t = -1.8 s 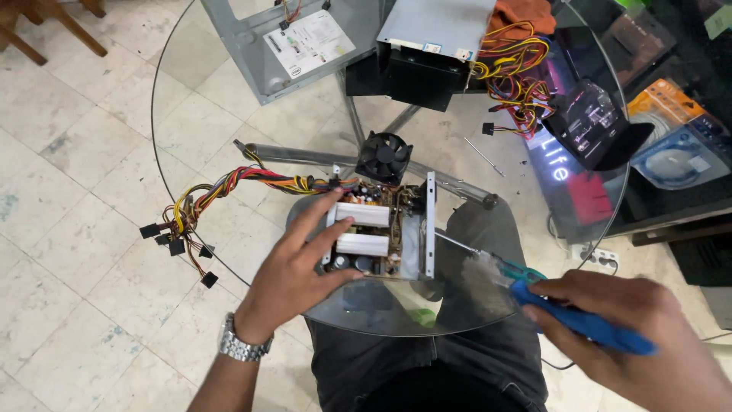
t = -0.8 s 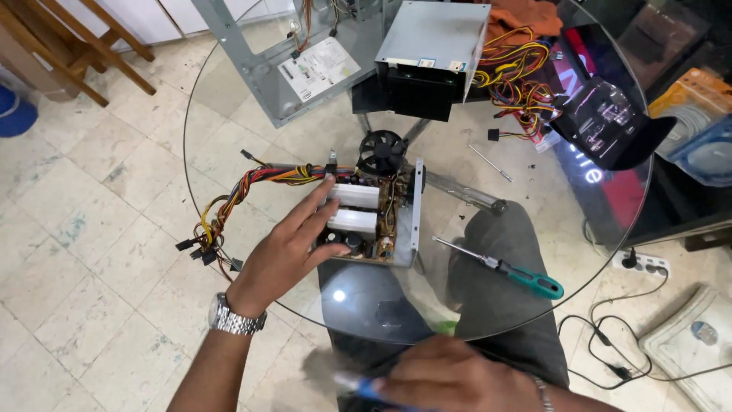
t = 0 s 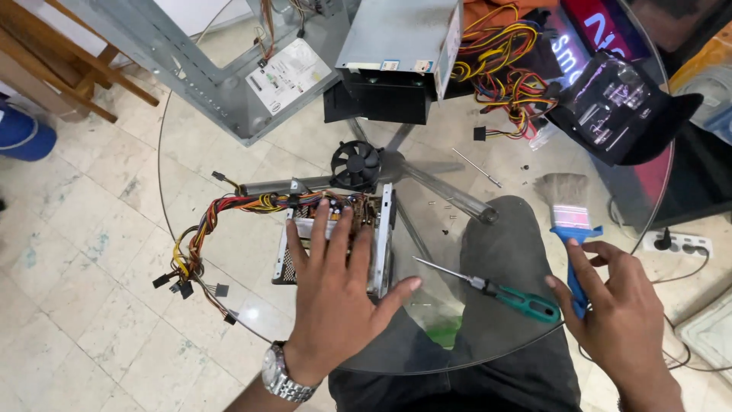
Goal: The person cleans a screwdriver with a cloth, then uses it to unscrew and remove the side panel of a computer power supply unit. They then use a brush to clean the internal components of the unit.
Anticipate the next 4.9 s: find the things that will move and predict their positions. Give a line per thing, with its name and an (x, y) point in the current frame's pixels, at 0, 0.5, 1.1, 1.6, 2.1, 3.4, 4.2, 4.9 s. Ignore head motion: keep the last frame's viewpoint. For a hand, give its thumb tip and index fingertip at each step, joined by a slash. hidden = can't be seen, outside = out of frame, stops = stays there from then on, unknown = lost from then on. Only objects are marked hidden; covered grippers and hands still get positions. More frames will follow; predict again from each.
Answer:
open power supply unit with cables: (337, 238) (333, 254) (333, 267) (333, 267) (333, 267) (333, 259) stops
black cooling fan: (356, 165) (356, 165) (376, 167) (350, 225) (346, 281) (368, 283) hidden hidden
green-handled screwdriver: (488, 287) (488, 287) (488, 287) (488, 287) (484, 286) (481, 285) (509, 292) (543, 282)
left hand: (413, 282)/(367, 231) (384, 307)/(378, 283) (399, 186)/(363, 161) (358, 259)/(350, 174) (338, 313)/(342, 290) (383, 302)/(369, 266) (374, 289)/(370, 260) (401, 293)/(380, 259)
right hand: (552, 279)/(570, 241) (562, 276)/(583, 233) (596, 313)/(602, 303) (561, 323)/(566, 312) (484, 338)/(480, 318) (494, 305)/(489, 279) (525, 305)/(526, 283) (559, 295)/(559, 279)

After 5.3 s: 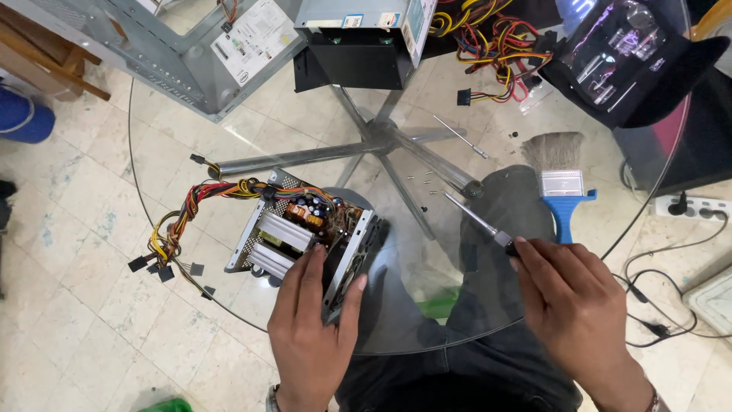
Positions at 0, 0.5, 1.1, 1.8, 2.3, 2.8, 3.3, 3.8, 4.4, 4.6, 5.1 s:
green-handled screwdriver: (509, 244) (506, 268) (508, 311) (525, 314) (520, 322) (507, 334) (477, 321) (453, 303) (439, 296) (442, 302) (450, 305)
left hand: (360, 279)/(322, 251) (420, 309)/(413, 285) (411, 274)/(419, 267) (411, 281)/(425, 280) (411, 292)/(423, 290) (355, 283)/(331, 259) (350, 264)/(342, 237) (350, 269)/(339, 236) (347, 266)/(339, 235) (344, 262)/(336, 233) (337, 254)/(328, 228)
right hand: (516, 258)/(518, 245) (514, 286)/(514, 269) (522, 323)/(515, 303) (541, 327)/(524, 305) (533, 339)/(518, 317) (525, 343)/(513, 322) (495, 334)/(486, 308) (467, 315)/(461, 292) (449, 315)/(447, 284) (446, 325)/(459, 298) (460, 320)/(459, 299)

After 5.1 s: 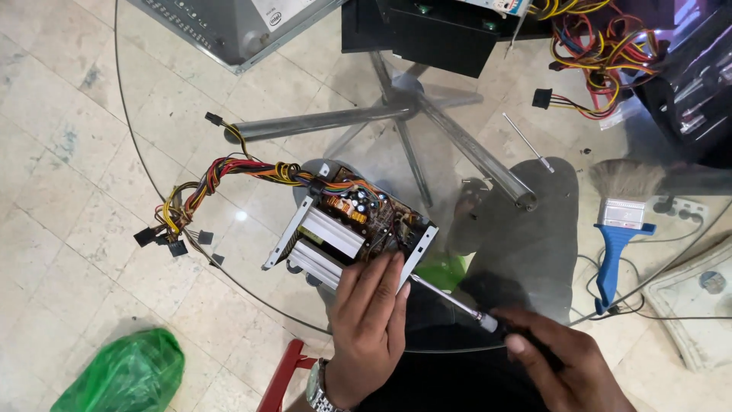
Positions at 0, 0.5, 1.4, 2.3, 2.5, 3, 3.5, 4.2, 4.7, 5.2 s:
open power supply unit with cables: (349, 232) (349, 229) (349, 231) (348, 232) (347, 233) (346, 228) (345, 209) (345, 218) stops
green-handled screwdriver: (496, 327) (499, 325) (495, 331) (492, 326) (491, 329) (509, 321) (563, 261) (571, 333) (506, 308) (516, 333)
left hand: (408, 285)/(400, 255) (405, 284)/(399, 255) (404, 283)/(398, 253) (407, 279)/(398, 256) (406, 280)/(398, 256) (408, 276)/(399, 255) (440, 257)/(408, 230) (467, 291)/(475, 270) (436, 286)/(417, 263) (435, 298)/(448, 270)
right hand: (506, 344)/(503, 320) (498, 348)/(502, 333) (490, 358)/(499, 323) (488, 348)/(499, 315) (497, 349)/(499, 321) (515, 345)/(517, 313) (560, 281)/(575, 258) (569, 358)/(583, 327) (507, 327)/(514, 300) (517, 353)/(525, 319)

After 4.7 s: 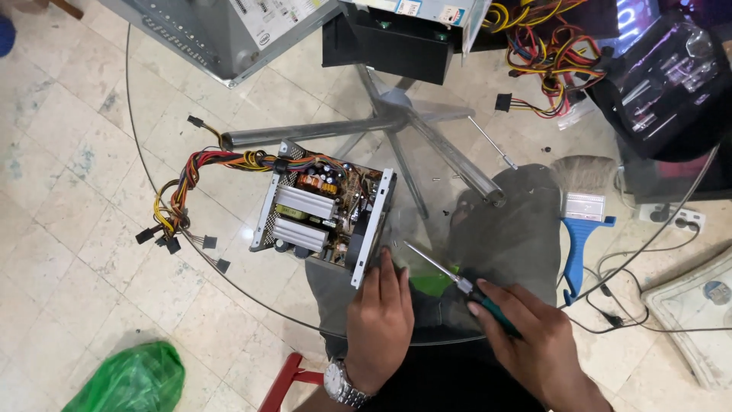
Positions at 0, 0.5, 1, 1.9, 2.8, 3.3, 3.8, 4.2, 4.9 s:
open power supply unit with cables: (323, 212) (323, 212) (323, 212) (323, 212) (310, 207) (306, 208) (308, 206) (299, 202) (298, 203)
black cooling fan: (359, 237) (359, 237) (359, 237) (359, 237) (337, 236) (336, 237) (335, 238) (312, 235) (309, 235)
green-handled screwdriver: (472, 291) (480, 313) (496, 340) (490, 350) (455, 327) (444, 320) (445, 322) (448, 323) (438, 323)
left hand: (407, 272)/(388, 249) (402, 278)/(415, 254) (400, 286)/(415, 291) (405, 301)/(416, 303) (332, 277)/(328, 282) (325, 278)/(330, 285) (320, 279)/(310, 273) (294, 269)/(265, 254) (282, 268)/(265, 255)
right hand: (474, 309)/(480, 283) (483, 333)/(488, 300) (500, 362)/(502, 331) (498, 367)/(491, 338) (461, 349)/(462, 315) (450, 343)/(451, 309) (450, 344)/(451, 311) (451, 345)/(453, 312) (443, 342)/(442, 309)

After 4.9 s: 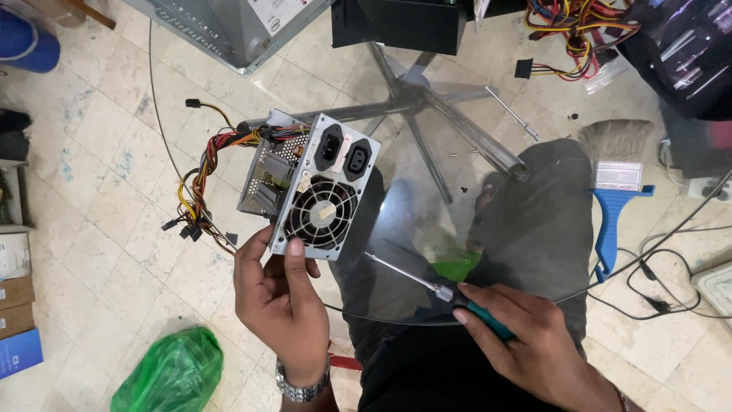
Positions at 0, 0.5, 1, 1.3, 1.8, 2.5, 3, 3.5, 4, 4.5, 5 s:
open power supply unit with cables: (311, 183) (324, 187) (327, 185) (327, 185) (331, 186) (329, 185) stops
black cooling fan: (321, 213) (357, 216) (363, 216) (364, 215) (358, 214) stops
green-handled screwdriver: (454, 299) (459, 294) (459, 288) (456, 286) (458, 277) (454, 281) (454, 280) (454, 277) (448, 288) (448, 281) (452, 278)
left hand: (294, 243)/(277, 231) (342, 249)/(328, 241) (347, 250)/(336, 241) (352, 250)/(340, 244) (359, 251)/(349, 249) (358, 254)/(347, 253) (352, 255)/(340, 251) (349, 256)/(337, 252) (351, 255)/(338, 250) (352, 258)/(340, 253) (356, 256)/(344, 254)
right hand: (459, 318)/(458, 285) (465, 315)/(464, 282) (464, 308)/(462, 279) (462, 306)/(460, 278) (458, 293)/(463, 275) (462, 292)/(462, 275) (457, 302)/(463, 277) (463, 299)/(467, 277) (462, 296)/(462, 303) (458, 302)/(453, 268) (465, 298)/(462, 270)

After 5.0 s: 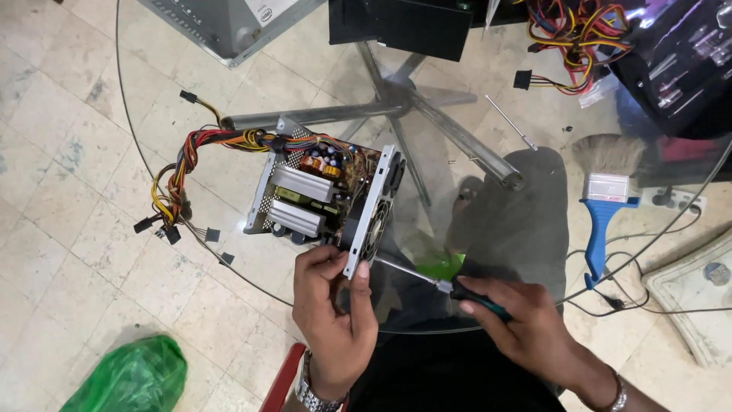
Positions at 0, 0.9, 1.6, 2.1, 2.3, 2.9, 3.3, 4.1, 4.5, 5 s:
open power supply unit with cables: (324, 192) (338, 199) (338, 199) (338, 199) (338, 199) (338, 199) (338, 199) (337, 198) (340, 199) (342, 196)
black cooling fan: (356, 222) (377, 227) stops
green-handled screwdriver: (453, 290) (524, 217) (551, 322) (537, 328) (537, 330) (524, 329) (490, 317) (473, 309) (478, 305) (483, 290)
left hand: (363, 270)/(349, 267) (392, 276)/(363, 273) (449, 276)/(472, 275) (436, 278)/(460, 280) (435, 281)/(458, 279) (434, 286)/(451, 273) (387, 294)/(352, 275) (380, 279)/(365, 263) (382, 277)/(362, 261) (385, 275)/(363, 258)
right hand: (466, 311)/(463, 281) (525, 236)/(535, 218) (557, 344)/(573, 317) (548, 347)/(559, 320) (551, 351)/(554, 322) (527, 350)/(545, 325) (495, 336)/(507, 308) (486, 328)/(483, 294) (481, 325)/(480, 290) (480, 306)/(496, 286)

